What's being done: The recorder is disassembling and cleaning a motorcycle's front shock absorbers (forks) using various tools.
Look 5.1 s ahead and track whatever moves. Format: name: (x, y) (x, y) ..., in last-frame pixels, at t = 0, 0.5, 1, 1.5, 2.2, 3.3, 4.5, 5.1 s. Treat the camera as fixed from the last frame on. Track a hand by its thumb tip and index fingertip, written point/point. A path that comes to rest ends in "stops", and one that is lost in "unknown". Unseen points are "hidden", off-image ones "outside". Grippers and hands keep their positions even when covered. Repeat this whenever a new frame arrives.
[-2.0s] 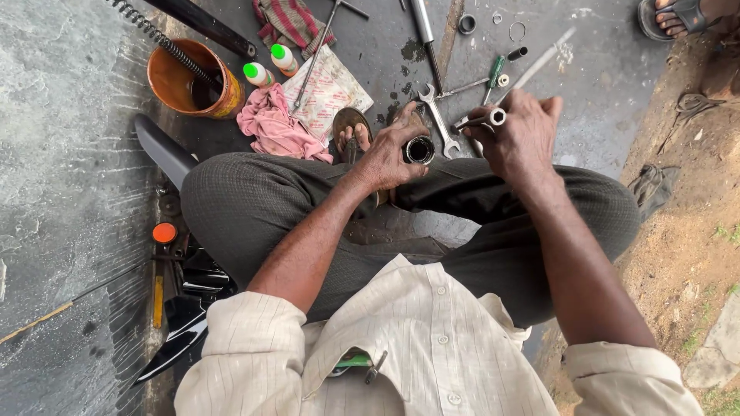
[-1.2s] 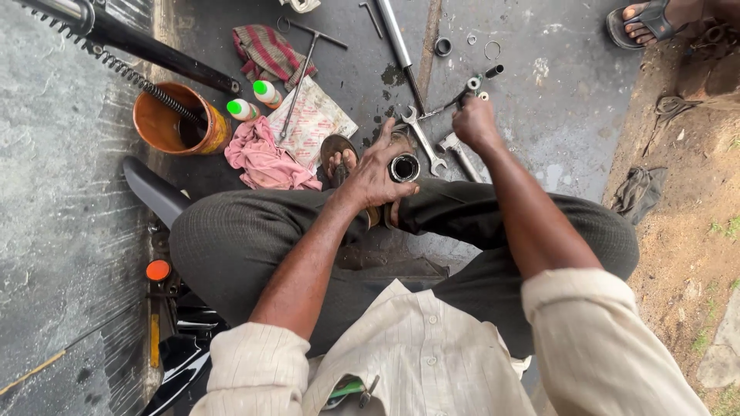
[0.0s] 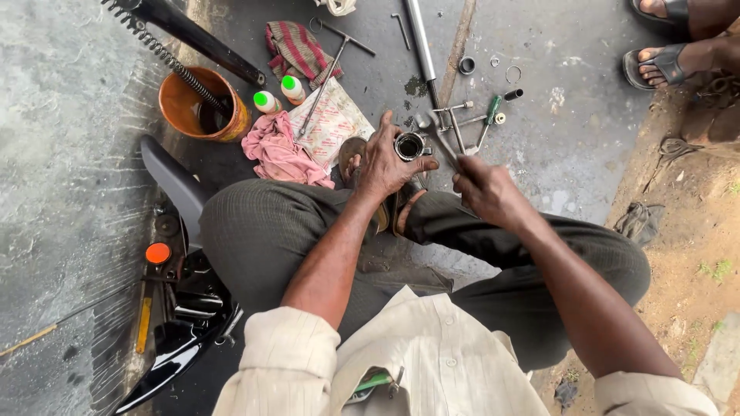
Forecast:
black fork outer tube: (408, 147) (405, 149) (410, 151) (413, 163) (419, 182) (413, 177) hidden hidden
open-ended steel spanner: (446, 148) (434, 182) (435, 180) (441, 177) (448, 186) (463, 189) (467, 203) (457, 193)
left hand: (436, 167)/(397, 126) (429, 177)/(390, 113) (434, 174)/(399, 123) (425, 146)/(430, 117) (430, 147)/(436, 133) (424, 146)/(428, 140) (424, 163)/(426, 147) (421, 155)/(417, 154)
right hand: (455, 178)/(453, 175) (456, 183)/(445, 167) (459, 182)/(448, 173) (453, 181)/(442, 169) (450, 202)/(463, 200) (445, 208)/(471, 186) (436, 214)/(467, 176) (460, 230)/(525, 131)

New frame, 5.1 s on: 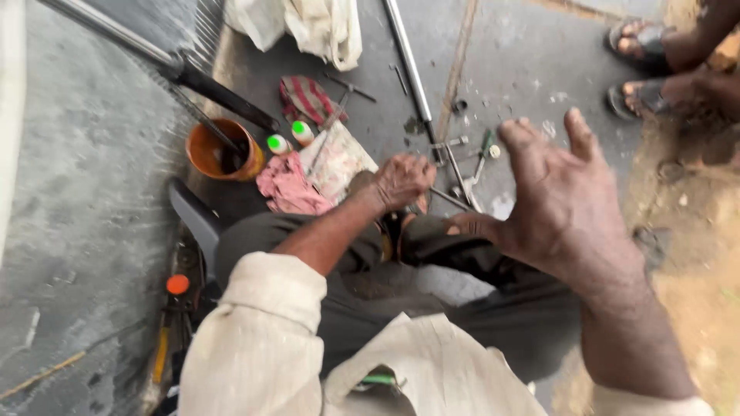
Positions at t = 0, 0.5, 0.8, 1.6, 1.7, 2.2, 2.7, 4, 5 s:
black fork outer tube: hidden hidden hidden (408, 170) (407, 170) (415, 121) (389, 88) (415, 89) (441, 158)
open-ended steel spanner: (449, 199) (441, 194) (438, 196) (449, 151) (458, 140) (484, 107) (453, 62) (471, 167) (471, 167)
black oil seal ring: hidden hidden hidden (426, 124) (436, 113) (464, 81) (436, 58) hidden (442, 72)
left hand: (421, 174)/(417, 174) (422, 184)/(420, 175) (419, 177)/(427, 161) (422, 189)/(403, 143) (420, 188)/(401, 142) (432, 134)/(418, 86) (402, 106)/(387, 71) (442, 121)/(425, 56) (436, 173)/(445, 152)
right hand: (452, 230)/(499, 137) (436, 227)/(462, 191) (439, 221)/(457, 209) (447, 176)/(448, 190) (455, 167)/(456, 181) (473, 136)/(470, 154) (451, 86)/(455, 101) (383, 133)/(384, 118) (469, 193)/(466, 173)

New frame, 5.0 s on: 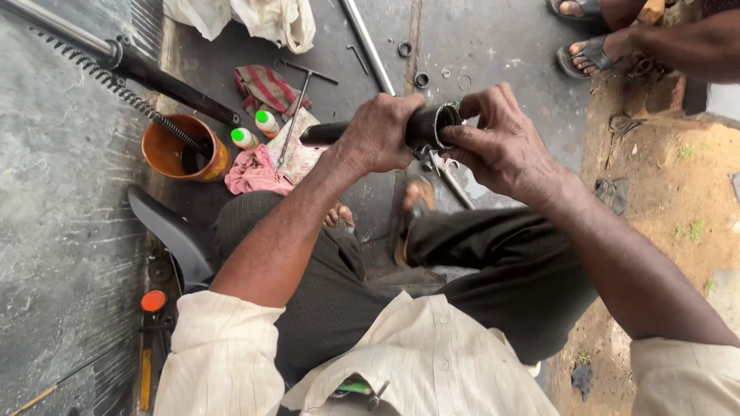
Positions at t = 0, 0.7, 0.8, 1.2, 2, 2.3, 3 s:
black fork outer tube: (414, 127) (423, 120) (420, 122) (418, 123) (135, 51) (182, 71) (383, 57)
red striped rag: (267, 89) (267, 89) (267, 89) (267, 89) (267, 89) (267, 89) (365, 38)
left hand: (411, 145)/(417, 122) (416, 143)/(427, 117) (420, 143)/(427, 117) (408, 147)/(417, 122) (197, 32)/(170, 30) (252, 59)/(191, 36) (402, 69)/(379, 55)
right hand: (445, 158)/(441, 138) (442, 156)/(449, 134) (439, 158)/(447, 135) (443, 157)/(451, 129) (325, 195)/(317, 184) (301, 148)/(303, 137) (379, 41)/(375, 29)

